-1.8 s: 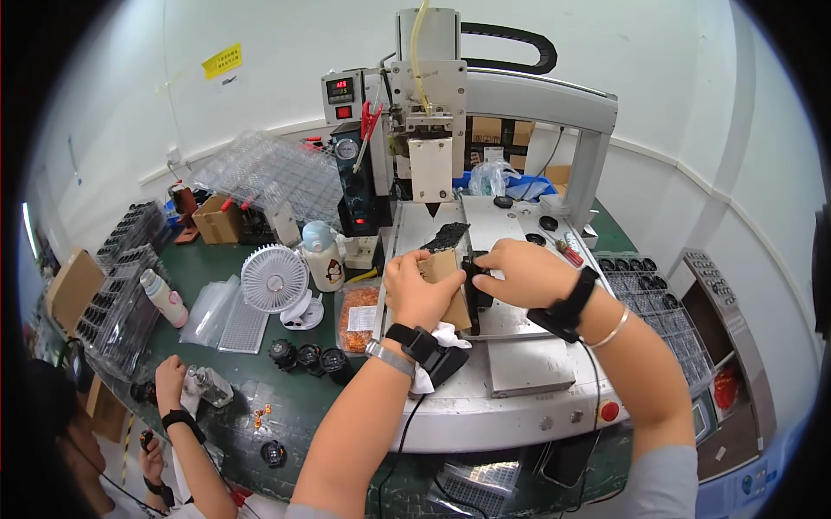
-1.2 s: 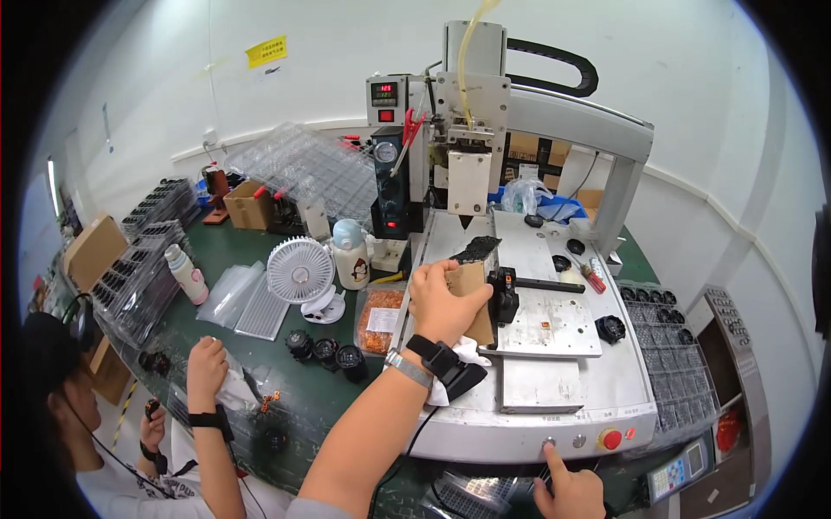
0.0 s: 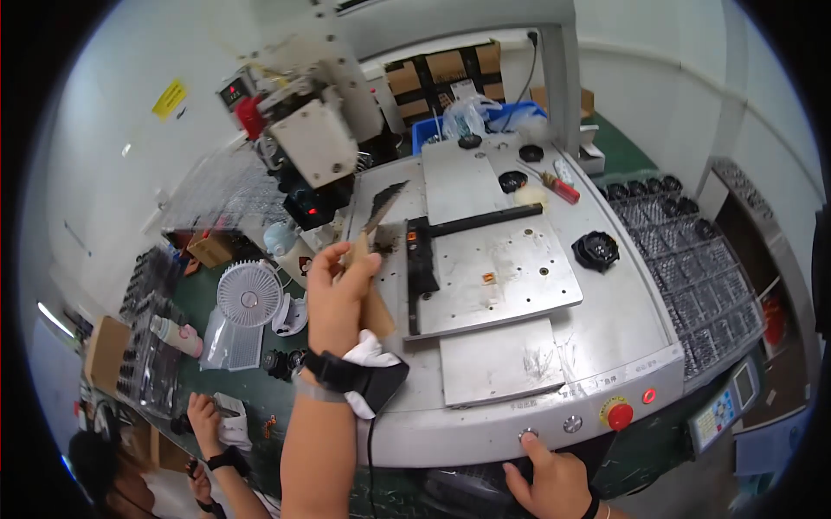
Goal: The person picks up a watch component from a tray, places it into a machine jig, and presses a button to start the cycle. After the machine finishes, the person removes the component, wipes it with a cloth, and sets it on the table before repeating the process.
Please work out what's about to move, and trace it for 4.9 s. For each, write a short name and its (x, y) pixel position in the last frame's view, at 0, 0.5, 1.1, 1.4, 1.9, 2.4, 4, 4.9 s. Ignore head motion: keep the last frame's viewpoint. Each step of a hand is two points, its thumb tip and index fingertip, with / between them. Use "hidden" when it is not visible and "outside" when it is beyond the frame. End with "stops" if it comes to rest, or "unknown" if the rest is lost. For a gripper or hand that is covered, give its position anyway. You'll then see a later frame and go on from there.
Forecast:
glue-stained cardboard sheet: (370, 266) (369, 247) (345, 250) (344, 267) (359, 278) (356, 290) stops
black watch case with orange button: (596, 249) (596, 249) (596, 249) (596, 249) (591, 242) (513, 174) (501, 251) (507, 263)
left hand: (370, 258)/(350, 246) (335, 266)/(330, 252) (332, 257)/(322, 249) (368, 265)/(333, 252) (403, 287)/(365, 258) (403, 292)/(365, 261) (404, 301)/(359, 269) (383, 286)/(366, 265)
right hand: (511, 470)/(526, 434) (526, 480)/(514, 454) (635, 435)/(647, 401) (656, 428)/(657, 399) (581, 256)/(609, 240) (502, 196)/(517, 183) (516, 253)/(496, 237) (508, 265)/(486, 260)

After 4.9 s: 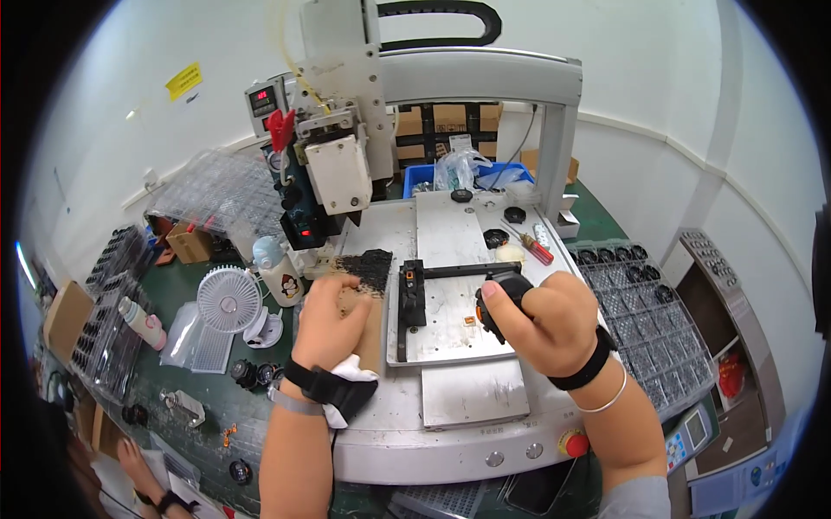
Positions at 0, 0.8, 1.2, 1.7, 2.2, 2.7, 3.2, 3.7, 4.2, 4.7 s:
black watch case with orange button: (413, 292) (413, 292) (413, 292) (413, 292) (413, 292) (413, 292) (413, 282) (358, 252) (361, 272) (356, 294)
black watch case with orange button: (503, 305) (428, 354) (425, 359) (428, 357) (429, 355) (449, 328) (444, 301) (408, 293) (407, 302) (407, 302)
left hand: (376, 313)/(360, 292) (416, 357)/(436, 342) (416, 364)/(435, 346) (417, 362)/(436, 345) (421, 359)/(437, 339) (446, 367)/(450, 328) (427, 298)/(416, 291) (354, 262)/(359, 258) (354, 269)/(357, 268) (375, 314)/(371, 312)
right hand: (501, 307)/(487, 300) (460, 353)/(459, 349) (457, 356)/(459, 355) (457, 362)/(457, 354) (457, 354)/(455, 348) (452, 354)/(451, 304) (441, 330)/(433, 294) (423, 278)/(428, 252) (394, 263)/(415, 232) (525, 516)/(567, 466)

